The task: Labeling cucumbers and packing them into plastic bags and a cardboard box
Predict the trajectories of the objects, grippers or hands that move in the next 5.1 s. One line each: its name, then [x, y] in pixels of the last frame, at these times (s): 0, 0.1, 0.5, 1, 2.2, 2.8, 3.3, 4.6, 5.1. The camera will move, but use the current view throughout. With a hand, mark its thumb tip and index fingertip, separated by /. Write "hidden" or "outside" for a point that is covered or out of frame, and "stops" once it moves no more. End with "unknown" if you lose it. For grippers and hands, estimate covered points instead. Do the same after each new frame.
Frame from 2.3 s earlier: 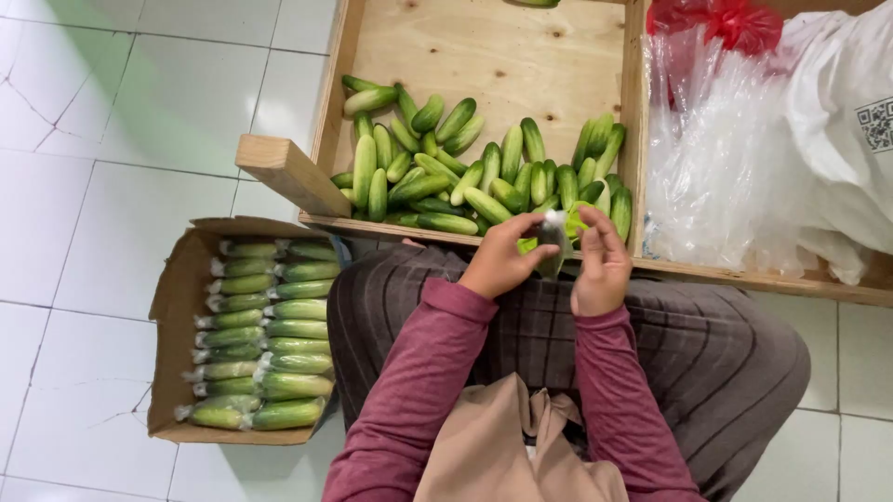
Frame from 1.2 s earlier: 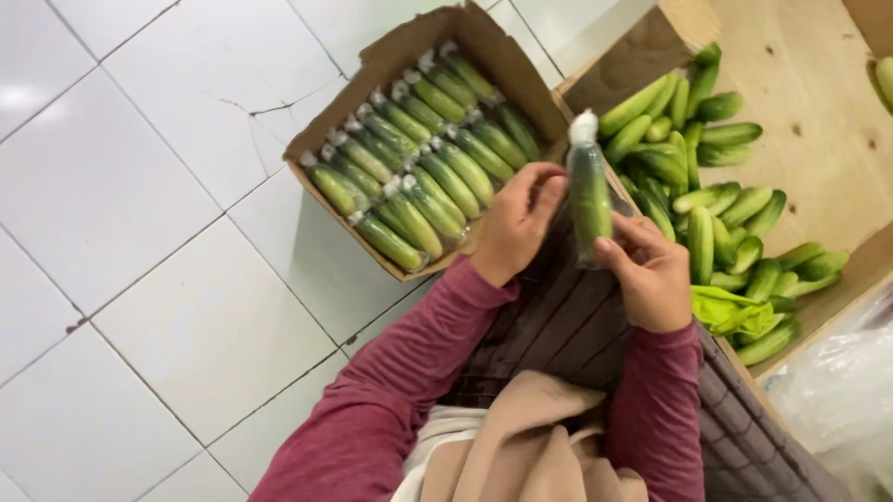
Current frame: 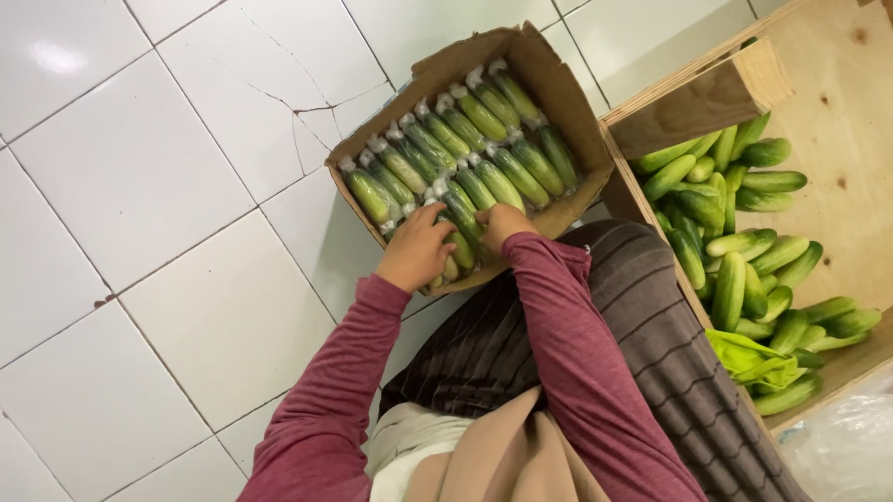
lime green cloth: [751, 361] [751, 361] [751, 361] [751, 361] [760, 358] [746, 349] [749, 350] [784, 387] [795, 380]
pale green cucumber with dark end: [731, 244] [731, 244] [731, 244] [731, 244] [749, 241] [722, 225] [735, 233] [715, 299] [711, 364]
left hand: [453, 244]/[452, 232] [448, 234]/[450, 223] [445, 227]/[446, 219] [458, 238]/[458, 228] [742, 267]/[752, 266] [743, 232]/[752, 230] [752, 248]/[752, 232] [744, 300]/[738, 284] [765, 370]/[756, 366]
right hand: [480, 237]/[478, 221] [480, 234]/[478, 223] [490, 225]/[484, 216] [494, 215]/[486, 207] [722, 357]/[757, 356] [717, 357]/[732, 348] [723, 353]/[733, 347] [761, 384]/[782, 371] [812, 384]/[820, 378]

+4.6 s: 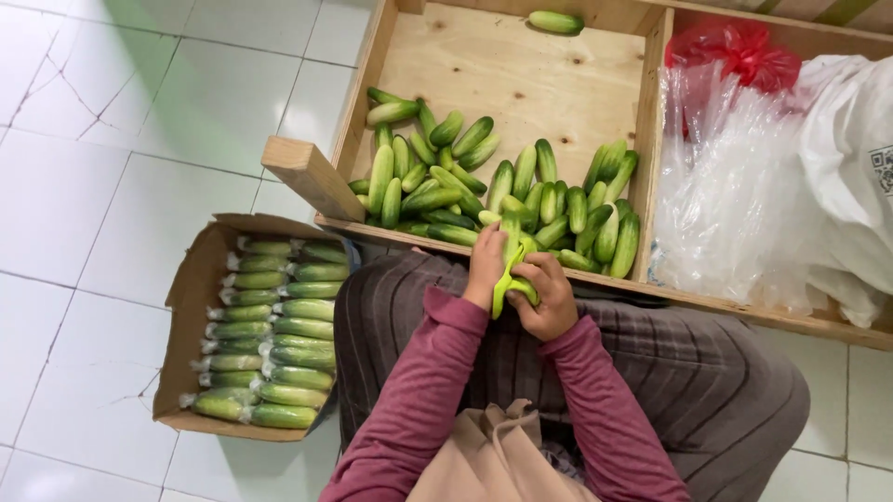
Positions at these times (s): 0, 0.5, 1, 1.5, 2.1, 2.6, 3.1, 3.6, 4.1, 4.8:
lime green cloth: [513, 279] [571, 249] [537, 256] [553, 250] [565, 244] [533, 258] [562, 245] [540, 254] [560, 244] [558, 250]
pale green cucumber with dark end: [509, 237] [550, 280] [520, 252] [530, 267] [533, 269] [515, 241] [533, 272] [515, 261] [527, 271] [526, 277]
left hand: [502, 229]/[501, 219] [560, 257]/[564, 257] [520, 226]/[525, 224] [536, 232]/[542, 238] [544, 232]/[545, 244] [511, 221]/[512, 225] [543, 236]/[548, 240] [510, 223]/[518, 232] [531, 224]/[536, 235] [539, 232]/[542, 241]
right hand: [507, 289]/[511, 268] [583, 241]/[588, 230] [529, 265]/[534, 234] [546, 252]/[558, 226] [561, 248]/[574, 225] [523, 268]/[521, 250] [562, 250]/[578, 226] [529, 264]/[529, 249] [561, 247]/[563, 234] [551, 255]/[564, 233]

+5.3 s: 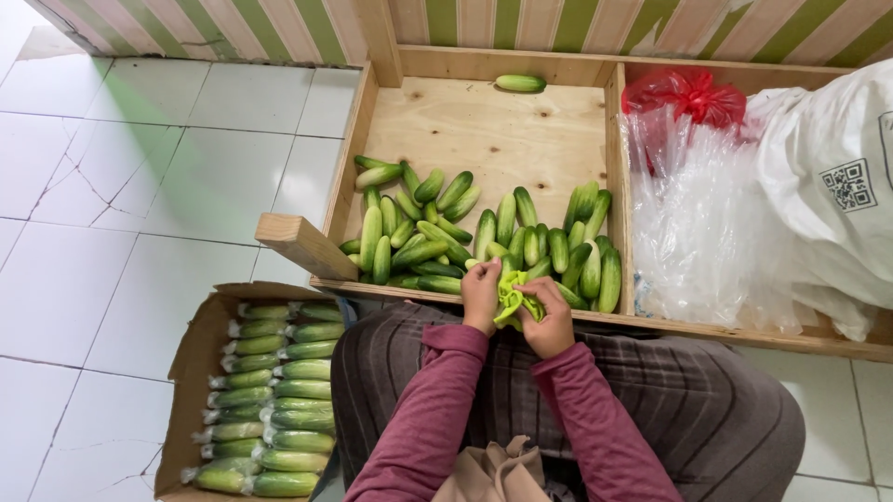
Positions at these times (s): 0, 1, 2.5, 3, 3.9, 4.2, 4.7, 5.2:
lime green cloth: [515, 297] [537, 282] [535, 282] [507, 306] [510, 304] [530, 293] [535, 296] [515, 307]
pale green cucumber with dark end: [502, 289] [518, 315] [515, 314] [495, 278] [502, 284] [509, 305] [512, 314] [504, 285]
left hand: [496, 258]/[498, 264] [526, 269]/[529, 277] [524, 273]/[527, 275] [486, 258]/[489, 260] [496, 258]/[500, 262] [519, 265]/[521, 270] [525, 275]/[527, 278] [498, 262]/[501, 263]
right hand: [512, 301]/[513, 287] [544, 285]/[543, 280] [541, 286]/[540, 276] [508, 313]/[504, 305] [519, 311]/[507, 304] [539, 300]/[527, 293] [547, 305]/[537, 287] [529, 312]/[515, 293]

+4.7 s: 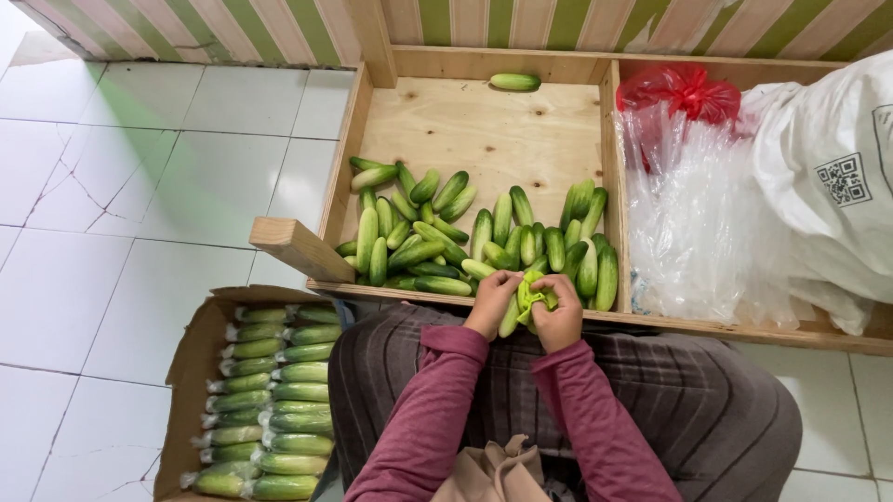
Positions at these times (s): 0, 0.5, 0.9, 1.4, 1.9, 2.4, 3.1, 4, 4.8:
lime green cloth: [532, 294] [512, 306] [539, 293] [507, 307] [507, 307] [531, 290] [538, 292] [523, 292] [518, 297]
pale green cucumber with dark end: [509, 312] [501, 284] [517, 314] [497, 283] [495, 286] [510, 308] [515, 311] [504, 307] [503, 305]
left hand: [522, 273]/[523, 276] [494, 261]/[497, 261] [526, 275]/[529, 280] [487, 264]/[492, 269] [487, 263]/[491, 267] [515, 268]/[519, 275] [524, 275]/[525, 280] [508, 265]/[510, 269] [502, 269]/[508, 275]
right hand: [543, 303]/[533, 286] [525, 310]/[511, 292] [553, 299]/[542, 277] [514, 309]/[503, 293] [499, 312]/[501, 290] [529, 284]/[536, 274] [536, 282]/[543, 273] [521, 288]/[525, 278] [518, 292]/[521, 283]

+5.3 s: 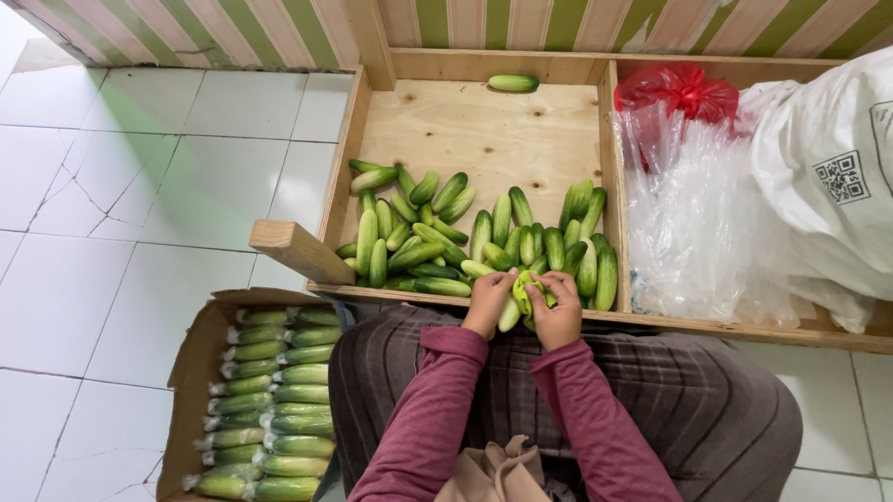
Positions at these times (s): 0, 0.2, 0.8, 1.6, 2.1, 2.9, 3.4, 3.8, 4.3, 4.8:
lime green cloth: [527, 291] [531, 290] [527, 293] [546, 294] [524, 289] [533, 291] [519, 291] [524, 288] [513, 299] [540, 282]
pale green cucumber with dark end: [509, 310] [511, 311] [512, 314] [520, 316] [508, 312] [512, 312] [504, 312] [507, 309] [500, 285] [514, 299]
left hand: [516, 272]/[518, 280] [517, 275]/[522, 281] [516, 271]/[518, 265] [535, 284]/[540, 276] [511, 270]/[517, 264] [522, 272]/[523, 277] [501, 270]/[508, 275] [513, 263]/[516, 271] [489, 260]/[493, 260] [507, 270]/[502, 260]
right hand: [528, 282]/[532, 274] [533, 282]/[537, 275] [531, 284]/[531, 276] [558, 276]/[553, 274] [534, 279]/[531, 274] [540, 279]/[537, 275] [516, 292]/[521, 278] [523, 285]/[528, 277] [508, 294]/[512, 288] [542, 286]/[558, 269]

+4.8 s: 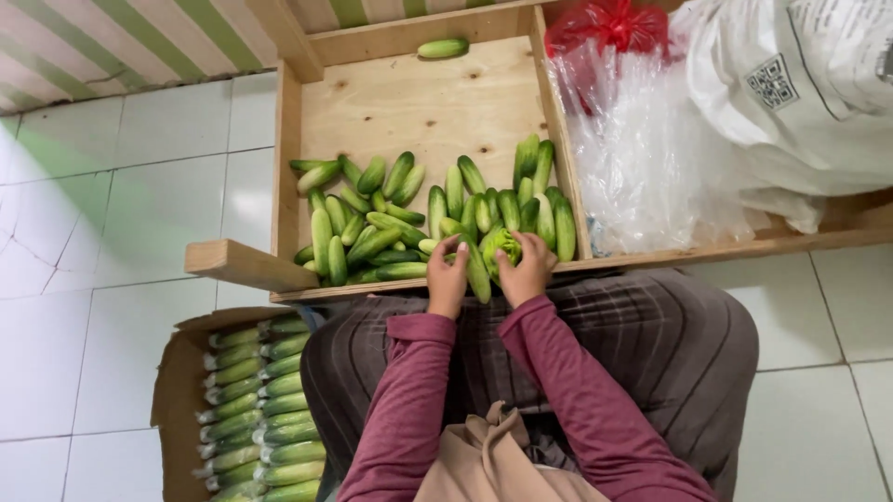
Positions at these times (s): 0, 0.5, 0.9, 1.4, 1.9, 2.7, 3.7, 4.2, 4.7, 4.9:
pale green cucumber with dark end: [476, 271] [472, 249] [471, 250] [462, 245] [467, 244] [474, 237] [523, 261] [504, 271] [592, 237] [601, 239]
clear plastic bag: hidden hidden hidden hidden [666, 165] [596, 144] [490, 203] [431, 227] [502, 254] [514, 268]
left hand: [462, 243]/[457, 234] [483, 239]/[471, 229] [646, 206]/[636, 195] [678, 212]/[665, 200] [678, 190]/[662, 178] [590, 184]/[597, 182] [463, 258]/[469, 254] [425, 237]/[425, 235] [473, 259]/[484, 261] [489, 267]/[497, 268]
right hand: [499, 252]/[513, 232] [486, 242]/[482, 237] [473, 251]/[472, 243] [479, 254]/[476, 250] [481, 253]/[479, 249] [509, 235]/[509, 222] [492, 262]/[512, 242] [476, 277]/[490, 258] [620, 239]/[642, 213] [631, 250]/[664, 228]

